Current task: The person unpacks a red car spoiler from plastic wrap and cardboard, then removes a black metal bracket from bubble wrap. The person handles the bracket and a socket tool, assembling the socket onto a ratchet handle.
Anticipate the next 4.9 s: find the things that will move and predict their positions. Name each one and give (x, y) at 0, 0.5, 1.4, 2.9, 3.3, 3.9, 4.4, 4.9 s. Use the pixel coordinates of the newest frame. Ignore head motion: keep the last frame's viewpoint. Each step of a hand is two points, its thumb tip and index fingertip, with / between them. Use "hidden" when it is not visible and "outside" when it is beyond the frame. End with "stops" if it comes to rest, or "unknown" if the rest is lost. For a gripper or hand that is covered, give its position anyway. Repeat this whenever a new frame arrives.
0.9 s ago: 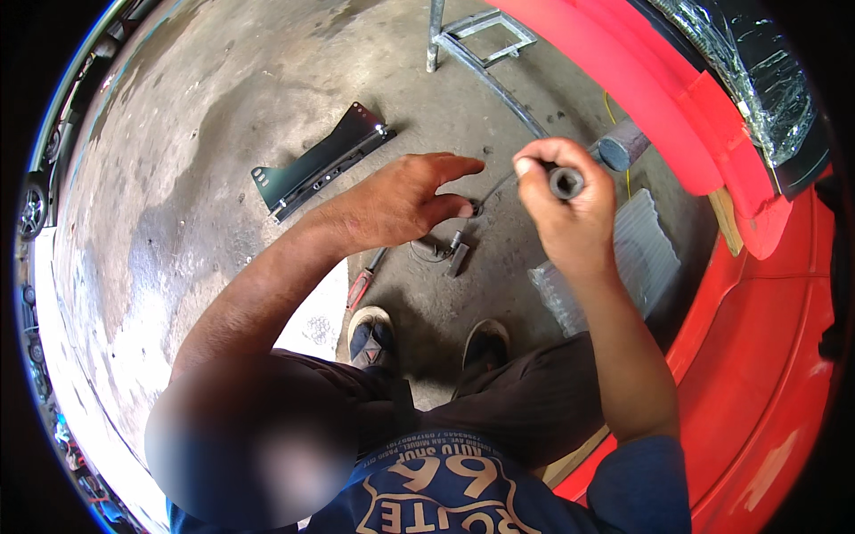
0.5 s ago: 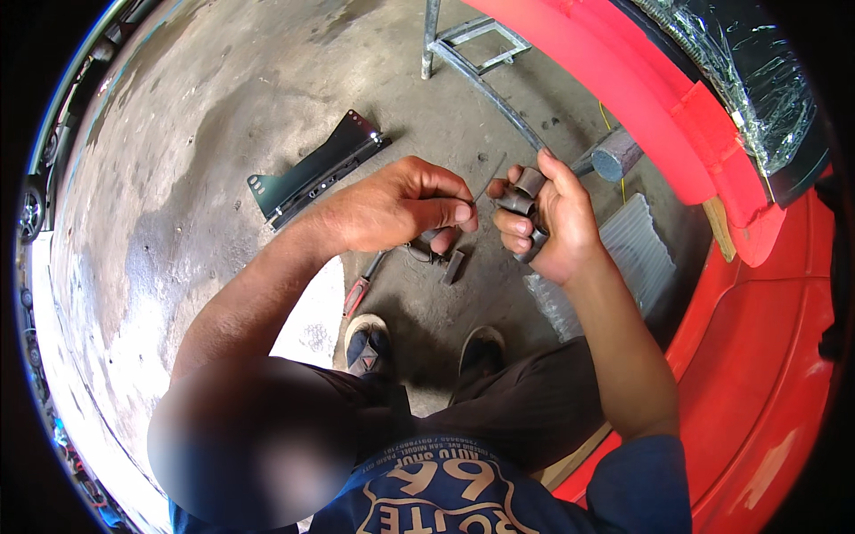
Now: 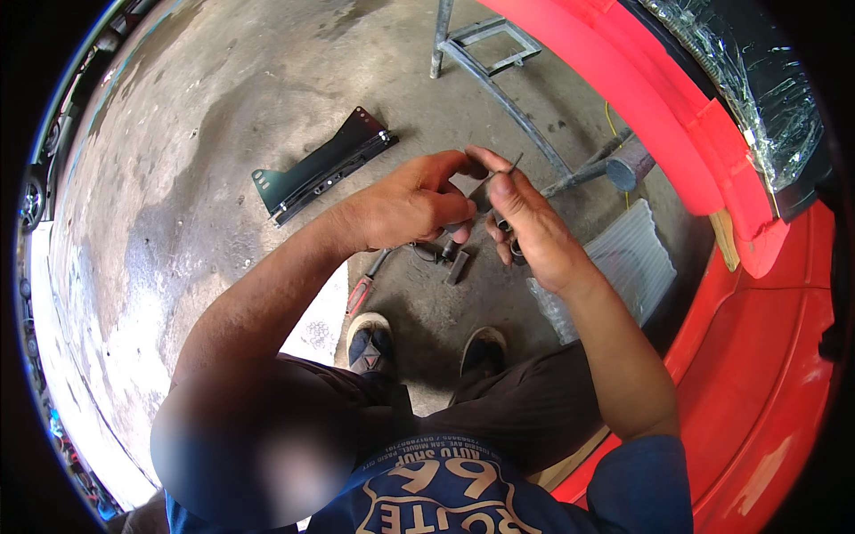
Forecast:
dark metal socket: (501, 218) (514, 200) (537, 168) (503, 203) (448, 188) (388, 175) (348, 168) (378, 171)
thin metal hex key: (492, 182) (510, 193) (492, 185) hidden hidden hidden hidden hidden
second metal socket: (517, 251) (527, 250) (543, 247) hidden hidden hidden hidden hidden
left hand: (483, 199)/(491, 200) (493, 212)/(491, 205) (465, 200)/(456, 206) (482, 215)/(476, 226) (458, 182)/(445, 168) (341, 209)/(345, 204) (366, 235)/(356, 217) (384, 203)/(371, 216)
right hand: (513, 169)/(473, 165) (531, 162)/(497, 172) (563, 149)/(527, 152) (529, 164)/(501, 152) (540, 131)/(516, 126) (489, 208)/(488, 198) (535, 227)/(528, 211) (436, 217)/(422, 185)

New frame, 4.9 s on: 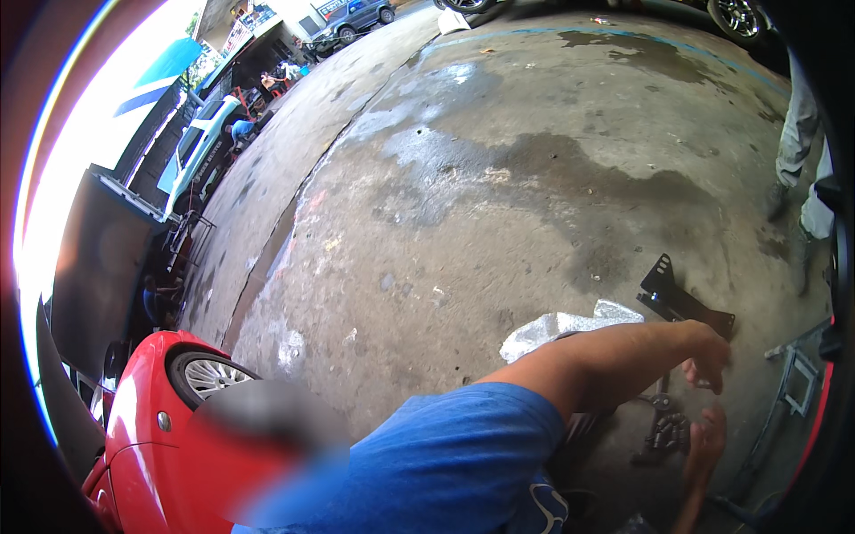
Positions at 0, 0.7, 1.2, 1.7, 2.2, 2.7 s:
ratchet wrench with red handle: (656, 398) (656, 398) (644, 392) (655, 402) (723, 444) (747, 446)
dark metal socket: (725, 376) (731, 411) (736, 431) (749, 452) (739, 473) (745, 473)
left hand: (710, 392)/(696, 386) (708, 368)/(693, 363) (639, 400)/(643, 387) (649, 411)/(647, 408) (747, 431)/(727, 452) (740, 459)/(758, 445)
right hand: (699, 428)/(715, 406) (721, 414)/(730, 402) (737, 433)/(740, 419) (754, 462)/(754, 443) (745, 473)/(739, 469) (751, 475)/(742, 478)

